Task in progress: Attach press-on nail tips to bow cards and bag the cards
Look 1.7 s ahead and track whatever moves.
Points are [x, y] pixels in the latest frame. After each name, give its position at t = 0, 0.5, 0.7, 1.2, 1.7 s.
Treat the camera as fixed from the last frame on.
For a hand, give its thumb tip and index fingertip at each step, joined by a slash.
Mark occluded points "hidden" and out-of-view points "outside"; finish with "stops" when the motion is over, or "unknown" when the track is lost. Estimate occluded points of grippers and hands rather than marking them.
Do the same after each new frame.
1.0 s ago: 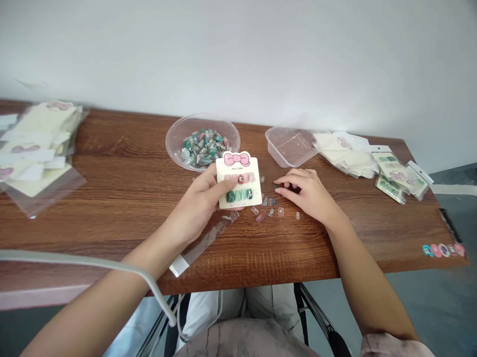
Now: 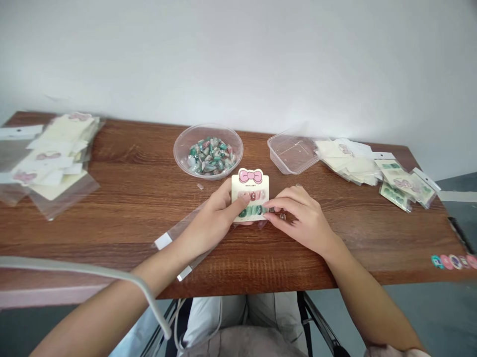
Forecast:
left hand: [256, 194]/[256, 185] [257, 193]/[255, 189] [260, 198]/[256, 185] [267, 209]/[260, 187] [257, 194]/[262, 183]
right hand: [266, 211]/[263, 211] [264, 210]/[263, 212] [264, 209]/[264, 209] [263, 212]/[270, 193] [263, 213]/[259, 200]

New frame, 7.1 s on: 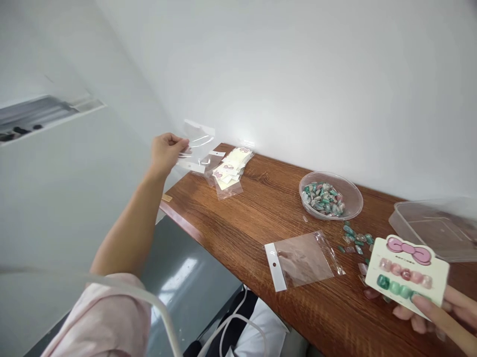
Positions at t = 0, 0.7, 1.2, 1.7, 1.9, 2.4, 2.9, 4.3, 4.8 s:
clear plastic bag with white header: [195, 152] [262, 229] [382, 307] [424, 331] [391, 299] [381, 287] [313, 247] hidden hidden
clear plastic bag with white header: [197, 142] [280, 218] [436, 311] [471, 336] [443, 334] outside outside hidden hidden
left hand: [189, 143]/[184, 145] [263, 194]/[256, 195] [370, 262]/[333, 255] [382, 268]/[334, 255] [341, 250]/[324, 250] [320, 244]/[312, 245] [291, 222]/[280, 214] unknown

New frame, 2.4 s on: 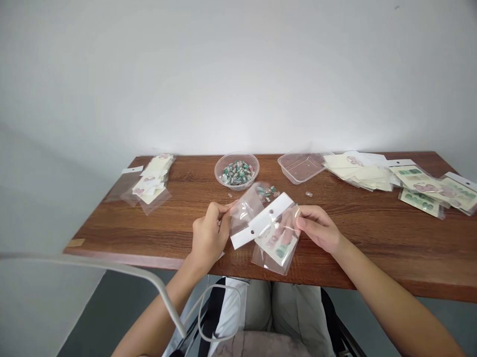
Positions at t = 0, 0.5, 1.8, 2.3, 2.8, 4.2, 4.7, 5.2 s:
clear plastic bag with white header: [247, 215] [199, 212] hidden hidden hidden [117, 210] stops
clear plastic bag with white header: [277, 236] [340, 222] hidden hidden [291, 196] [221, 170] [165, 185] [124, 196]
left hand: [229, 210]/[225, 214] [201, 204]/[196, 202] unknown
right hand: [297, 219]/[301, 235] [330, 195]/[333, 211] unknown

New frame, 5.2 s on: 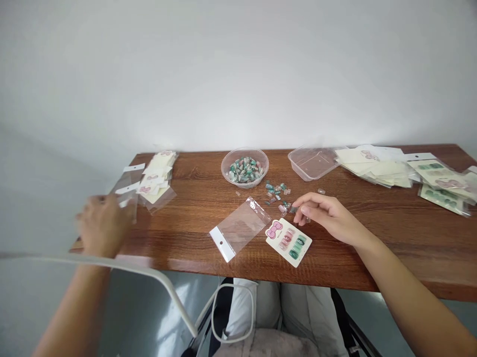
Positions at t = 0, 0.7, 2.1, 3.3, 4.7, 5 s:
cream card with pink bow and nail tips: [288, 242] [288, 242] [288, 242] [284, 242] [293, 244] [308, 235]
clear plastic bag with white header: [239, 229] [237, 237] [308, 209] [258, 170] [260, 179] [265, 185]
left hand: [141, 199]/[133, 208] [260, 211]/[258, 216] [283, 191]/[281, 180] [254, 187]/[254, 179] [257, 182]/[260, 181] [265, 187]/[267, 187]
right hand: [299, 208]/[293, 210] [296, 211]/[290, 213] [316, 195]/[306, 202] [279, 255]/[279, 224] [286, 230]/[275, 230] [313, 227]/[317, 235]

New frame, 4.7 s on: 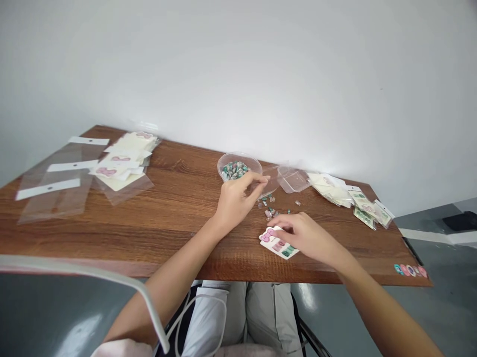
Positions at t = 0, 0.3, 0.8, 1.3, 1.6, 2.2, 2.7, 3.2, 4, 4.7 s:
cream card with pink bow and nail tips: [281, 243] [300, 232] [315, 172] [303, 182] [301, 185] [300, 192] [303, 194] [293, 201] [288, 201] [280, 209]
green press-on nail tip: hidden hidden [304, 189] [294, 198] [293, 200] [294, 208] [297, 211] [291, 217] [282, 220] [275, 223]
clear plastic bag with white header: [271, 181] [275, 187] [279, 213] [279, 211] [277, 207] [275, 214] [277, 214] [269, 220] [272, 213] [271, 215]
left hand: [262, 184]/[265, 184] [269, 189]/[271, 190] [279, 201]/[276, 203] [281, 202]/[277, 203] [279, 199]/[277, 202] [280, 203]/[280, 207] [282, 205]/[281, 209] [280, 208]/[279, 212] [282, 205]/[281, 208] [280, 201]/[278, 202]
right hand: [274, 231]/[264, 231] [305, 226]/[305, 233] [337, 173]/[337, 172] [322, 184]/[326, 188] [318, 186]/[323, 191] [315, 191]/[312, 191] [315, 191]/[312, 192] [302, 196]/[299, 197] [299, 195]/[290, 199] [287, 198]/[285, 203]

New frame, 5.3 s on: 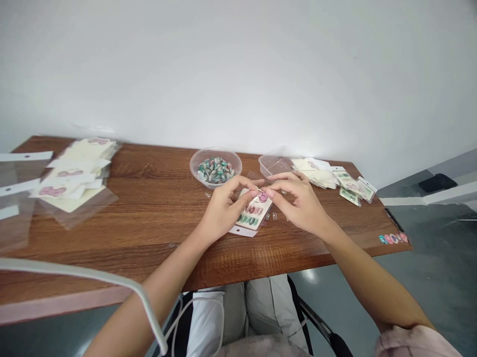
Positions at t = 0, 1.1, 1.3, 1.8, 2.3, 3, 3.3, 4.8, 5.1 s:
cream card with pink bow and nail tips: [254, 210] [252, 199] [254, 200] [258, 205] [262, 207] [265, 212] [265, 213] [279, 229] [272, 221]
green press-on nail tip: [256, 222] [261, 208] [264, 209] [267, 213] [273, 215] [277, 223] [277, 224] [295, 236] [284, 228]
clear plastic bag with white header: [251, 214] [250, 203] [254, 203] [258, 208] [262, 211] [265, 219] [265, 220] [282, 239] [272, 227]
left hand: [260, 193]/[255, 193] [251, 182]/[234, 170] [252, 182]/[240, 169] [256, 188]/[255, 189] [257, 192]/[256, 190] [258, 192]/[259, 189] [260, 194]/[261, 192] [264, 210]/[265, 213] [260, 205]/[255, 221]
right hand: [266, 193]/[263, 199] [260, 186]/[255, 188] [266, 183]/[258, 188] [268, 192]/[261, 192] [271, 193]/[265, 187] [273, 193]/[265, 186] [273, 194]/[265, 190] [285, 202]/[278, 211] [289, 202]/[285, 216]

